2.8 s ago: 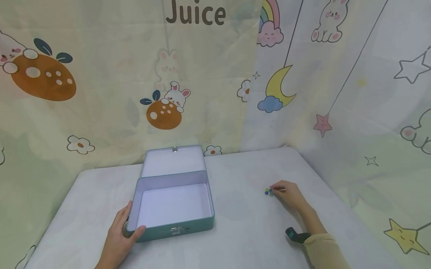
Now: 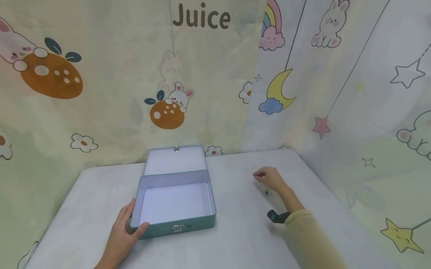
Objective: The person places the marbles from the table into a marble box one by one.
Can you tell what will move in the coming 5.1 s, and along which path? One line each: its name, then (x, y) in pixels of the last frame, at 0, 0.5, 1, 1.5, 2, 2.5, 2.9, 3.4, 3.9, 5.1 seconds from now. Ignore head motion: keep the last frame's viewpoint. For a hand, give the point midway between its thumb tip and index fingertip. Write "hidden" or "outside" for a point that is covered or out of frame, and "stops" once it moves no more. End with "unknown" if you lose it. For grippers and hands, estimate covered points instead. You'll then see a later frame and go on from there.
dark teal glass marble: (255, 177) (247, 170) (236, 165) (218, 161) (211, 164) (207, 163) (201, 163) (192, 171) (187, 181) (183, 196)
right hand: (256, 177) (249, 171) (237, 166) (220, 165) (213, 166) (208, 164) (202, 164) (193, 173) (189, 183) (184, 197)

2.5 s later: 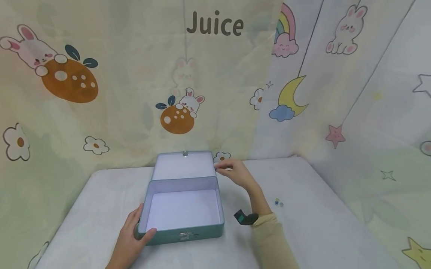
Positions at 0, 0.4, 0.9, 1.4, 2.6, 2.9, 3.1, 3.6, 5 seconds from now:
dark teal glass marble: (216, 169) (210, 168) (201, 177) (196, 186) (191, 201) (191, 202) (190, 201) (191, 205) hidden
right hand: (217, 170) (211, 170) (202, 179) (197, 189) (192, 203) (193, 203) (192, 201) (218, 181) (285, 204)

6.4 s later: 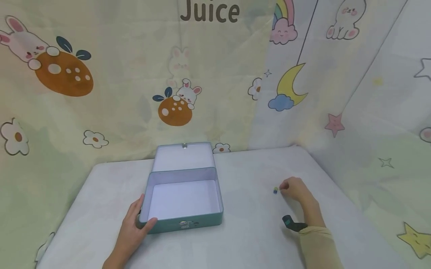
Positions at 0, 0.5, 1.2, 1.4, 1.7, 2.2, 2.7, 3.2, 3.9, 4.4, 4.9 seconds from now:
pale green glass marble: (281, 190) (273, 179) (250, 171) (244, 170) (234, 169) (215, 169) (198, 172) (180, 178) (176, 185) (176, 193) (177, 195)
right hand: (284, 192) (276, 181) (252, 172) (247, 171) (237, 171) (218, 172) (202, 176) (185, 180) (181, 187) (181, 194) (182, 199)

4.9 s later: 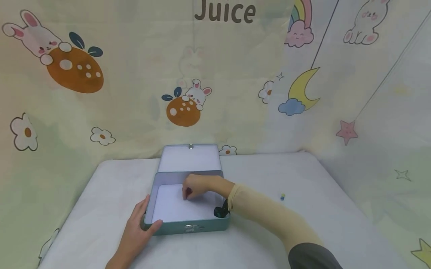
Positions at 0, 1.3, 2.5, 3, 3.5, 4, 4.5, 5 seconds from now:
pale green glass marble: (185, 199) (194, 222) stops
yellow glass marble: (283, 195) (283, 195) (283, 195) (283, 195) (283, 195) (283, 193) (283, 190) (279, 187)
right hand: (188, 201) (271, 187) (286, 197) (286, 196) (286, 196) (286, 194) (287, 192) (282, 188)

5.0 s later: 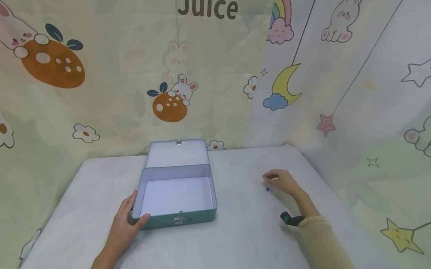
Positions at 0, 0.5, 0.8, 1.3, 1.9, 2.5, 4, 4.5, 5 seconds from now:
yellow glass marble: (264, 179) (256, 176) (249, 177) (241, 177) (231, 174) (217, 177) (174, 189) (174, 192) (172, 193)
right hand: (267, 180) (257, 177) (251, 177) (242, 178) (232, 175) (218, 179) (176, 190) (176, 193) (174, 196)

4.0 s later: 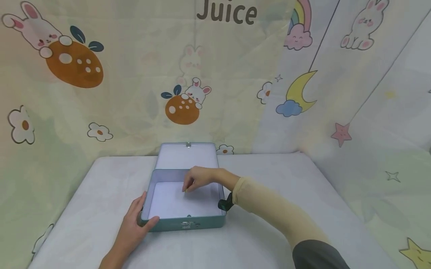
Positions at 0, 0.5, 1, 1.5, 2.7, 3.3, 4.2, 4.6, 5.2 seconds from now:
blue glass marble: (278, 197) (278, 197) (278, 197) (278, 197) (278, 197) (278, 197) (268, 197) (261, 196) (255, 193)
right hand: (186, 193) (186, 196) (184, 198) (191, 189) (266, 187) (280, 198) (269, 198) (262, 197) (257, 196)

